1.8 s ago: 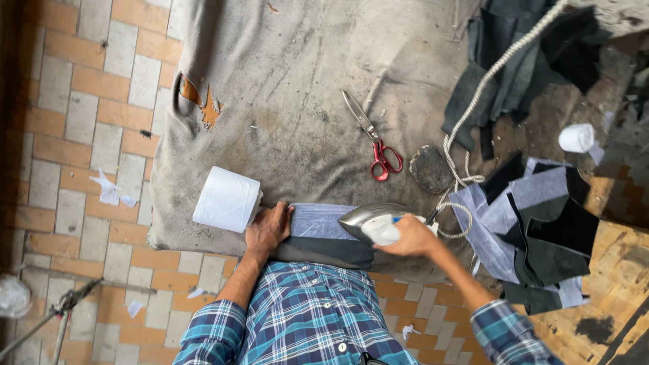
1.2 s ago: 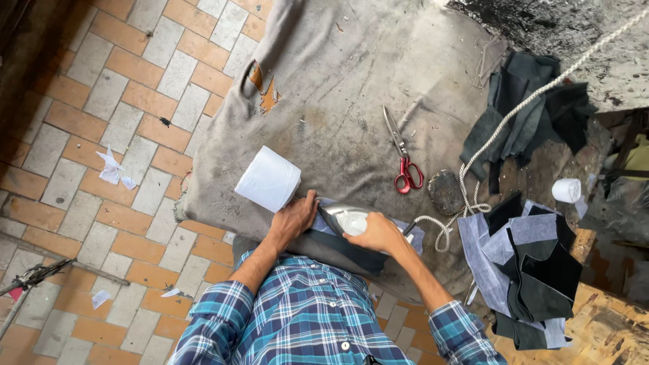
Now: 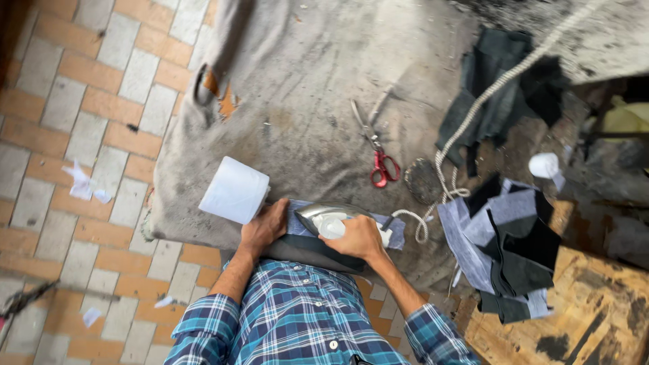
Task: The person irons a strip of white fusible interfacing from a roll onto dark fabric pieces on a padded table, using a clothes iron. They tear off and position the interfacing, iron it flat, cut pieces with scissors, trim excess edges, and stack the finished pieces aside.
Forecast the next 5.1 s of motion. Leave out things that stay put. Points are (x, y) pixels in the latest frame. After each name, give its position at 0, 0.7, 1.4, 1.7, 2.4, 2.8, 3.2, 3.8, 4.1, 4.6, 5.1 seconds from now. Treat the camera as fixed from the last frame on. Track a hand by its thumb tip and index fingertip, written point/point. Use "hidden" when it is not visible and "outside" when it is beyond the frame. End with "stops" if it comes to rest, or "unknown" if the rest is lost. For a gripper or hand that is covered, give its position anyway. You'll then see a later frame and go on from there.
white clothes iron: (338, 225) (437, 196) (462, 203) (462, 203) (462, 203) (462, 203) (462, 203) (451, 208) (391, 247) (406, 246) (405, 242)
dark fabric piece with fused interfacing strip: (324, 246) (343, 227) (352, 231) (353, 229) (347, 213) (406, 233) (355, 211) (338, 219) stops
left hand: (285, 216)/(284, 201) (336, 220)/(346, 204) (356, 230)/(360, 214) (339, 239)/(342, 226) (348, 215)/(343, 181) (389, 218)/(390, 206) (319, 212)/(312, 204) (285, 207)/(271, 212) (285, 207)/(268, 212) (285, 211)/(266, 221) (281, 217)/(270, 219)
right hand: (323, 237)/(334, 228) (436, 180)/(460, 181) (362, 266)/(377, 263) (366, 242)/(375, 244) (372, 231)/(378, 228) (400, 259)/(398, 216) (402, 230)/(406, 216) (427, 202)/(437, 196) (360, 255)/(374, 243) (385, 254)/(399, 247) (383, 253)/(391, 247)

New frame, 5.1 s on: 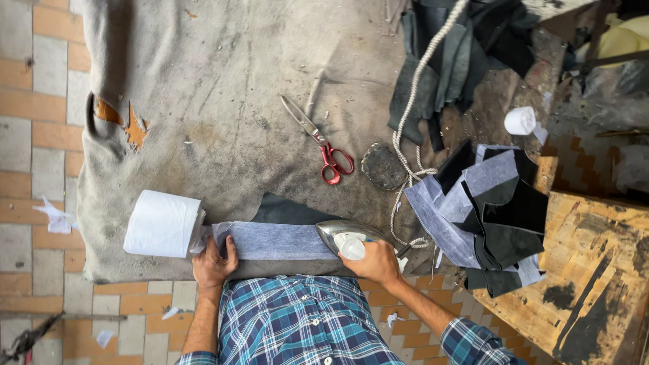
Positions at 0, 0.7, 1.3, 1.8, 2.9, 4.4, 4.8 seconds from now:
white clothes iron: (358, 244) (358, 244) (364, 245) (303, 238) (303, 237) (352, 246) (288, 228)
left hand: (230, 236)/(219, 240) (226, 234)/(216, 237) (228, 225)/(218, 225) (225, 226)/(216, 229) (221, 231)/(213, 224) (241, 227)/(240, 222) (227, 257)/(227, 253)
right hand: (341, 256)/(351, 247) (338, 254)/(357, 250) (350, 258)/(369, 249) (287, 258)/(297, 241) (283, 257)/(301, 248) (337, 262)/(349, 243) (265, 244)/(281, 230)

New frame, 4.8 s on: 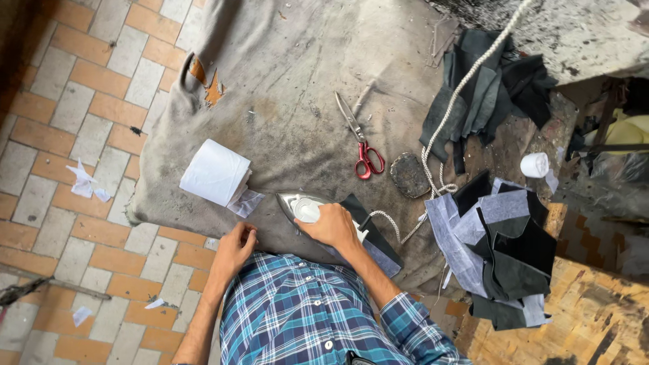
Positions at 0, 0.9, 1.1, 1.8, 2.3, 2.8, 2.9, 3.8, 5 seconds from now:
white clothes iron: (316, 216) (314, 215) (330, 218) (414, 216) (408, 228) (414, 193) (415, 188) (423, 185) (423, 185)
dark fabric piece with fused interfacing strip: (363, 235) (363, 235) (363, 235) (363, 235) (385, 221) (366, 214) (366, 214) (317, 220) (318, 235)
left hand: (254, 232)/(254, 230) (270, 242)/(267, 232) (272, 235)/(267, 228) (358, 226)/(348, 190) (365, 170)/(356, 144) (323, 173)/(322, 169) (307, 175)/(305, 171) (274, 210)/(264, 208) (229, 190)/(180, 158)
right hand: (296, 221)/(311, 215) (299, 218)/(314, 213) (330, 221)/(333, 213) (425, 207)/(427, 215) (405, 217)/(411, 225) (412, 187)/(419, 191) (412, 177)/(421, 178) (359, 252)/(377, 245) (291, 233)/(301, 232)

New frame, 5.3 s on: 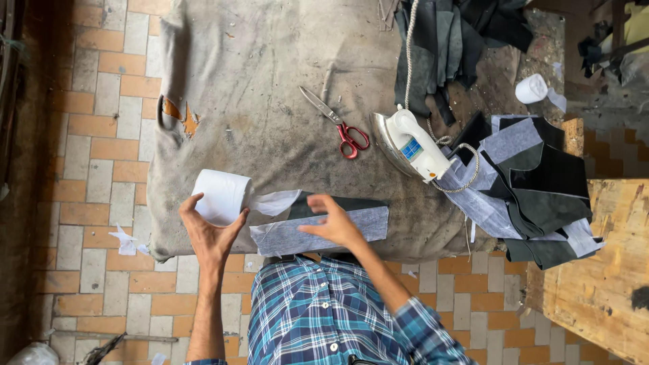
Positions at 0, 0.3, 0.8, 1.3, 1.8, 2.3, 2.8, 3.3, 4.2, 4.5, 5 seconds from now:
large white interfacing roll: (221, 198) (233, 194) (230, 200) (244, 187) (237, 193) (213, 207) (203, 210) stops
left hand: (246, 212)/(198, 194) (255, 215)/(211, 192) (254, 220)/(212, 197) (270, 217)/(220, 196) (264, 217)/(218, 195) (242, 217)/(200, 207) (268, 223)/(249, 198) (280, 218)/(275, 204) (285, 202)/(282, 202) (288, 207)/(281, 208) (296, 197)/(286, 200)
right hand: (301, 230)/(310, 200) (296, 209)/(292, 206) (364, 216)/(360, 210) (294, 213)/(293, 193) (329, 241)/(319, 224) (355, 224)/(353, 220) (375, 217)/(369, 213) (370, 222)/(369, 225) (372, 215)/(378, 214) (373, 212)/(379, 214) (377, 213)/(383, 211)

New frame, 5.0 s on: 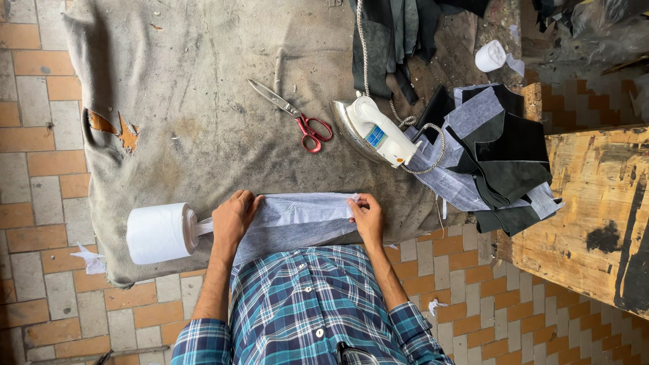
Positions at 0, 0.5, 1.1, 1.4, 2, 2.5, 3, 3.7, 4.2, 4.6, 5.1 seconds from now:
left hand: (261, 198)/(252, 202) (266, 198)/(253, 203) (254, 200)/(239, 204) (252, 196)/(237, 198) (252, 228)/(246, 215) (251, 228)/(248, 207) (253, 227)/(245, 198) (247, 227)/(242, 223) (245, 211)/(245, 196) (245, 209)/(248, 200) (247, 216)/(247, 198)

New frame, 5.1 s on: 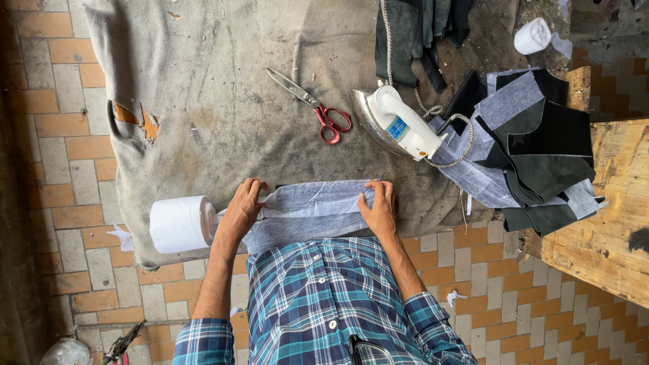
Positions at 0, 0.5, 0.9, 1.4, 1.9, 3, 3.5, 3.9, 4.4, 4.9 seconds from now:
white clothes iron: (398, 124) (398, 124) (398, 124) (398, 124) (398, 124) (396, 120) (337, 183) (371, 193) (379, 198) (384, 206)
left hand: (266, 206)/(266, 188) (264, 202)/(269, 191) (263, 205)/(269, 189) (259, 222)/(267, 188) (261, 220)/(270, 187) (264, 210)/(273, 184) (263, 197)/(275, 179) (262, 202)/(274, 182) (273, 208)/(270, 185) (276, 224)/(273, 200)
right hand: (360, 196)/(369, 185) (361, 197)/(369, 185) (361, 196)/(369, 184) (365, 204)/(369, 184) (373, 206)/(374, 180) (378, 114)/(393, 105) (324, 199)/(335, 182) (361, 208)/(371, 194) (368, 215)/(377, 202) (371, 222)/(383, 213)

